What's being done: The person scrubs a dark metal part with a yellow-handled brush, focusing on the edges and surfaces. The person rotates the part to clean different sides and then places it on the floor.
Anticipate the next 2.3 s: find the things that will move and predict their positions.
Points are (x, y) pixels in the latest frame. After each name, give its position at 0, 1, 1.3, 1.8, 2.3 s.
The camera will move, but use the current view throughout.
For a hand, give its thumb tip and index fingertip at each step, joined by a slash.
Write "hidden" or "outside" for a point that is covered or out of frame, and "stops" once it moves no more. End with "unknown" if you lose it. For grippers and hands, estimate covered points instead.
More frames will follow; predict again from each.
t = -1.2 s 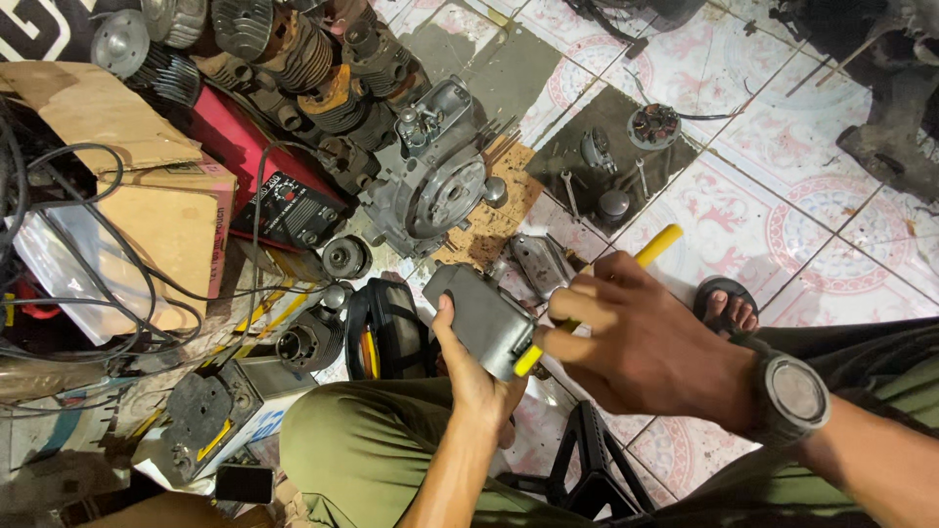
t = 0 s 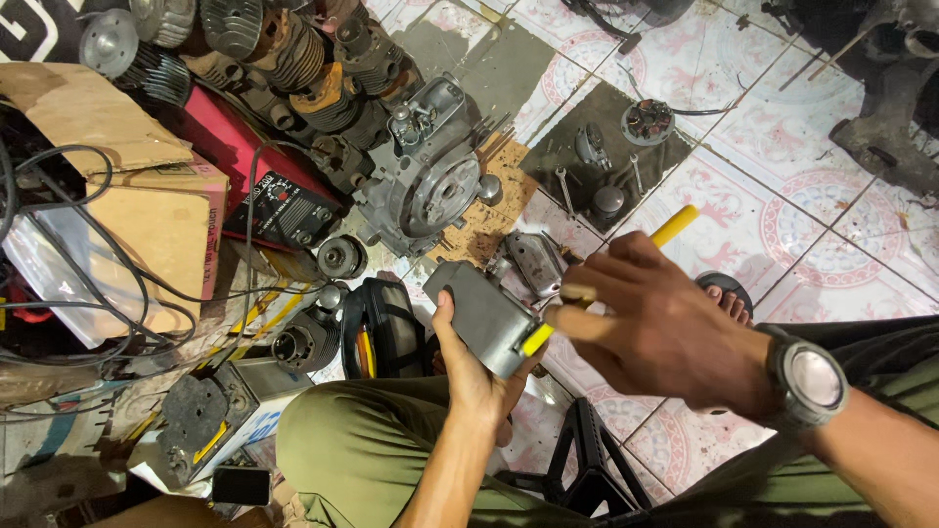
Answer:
yellow-handled brush: (609, 280) (584, 315) (584, 314) (585, 308) (600, 285)
right hand: (564, 335)/(562, 330) (550, 356)/(537, 366) (547, 358)/(537, 365) (558, 345)/(535, 355) (557, 323)/(539, 326)

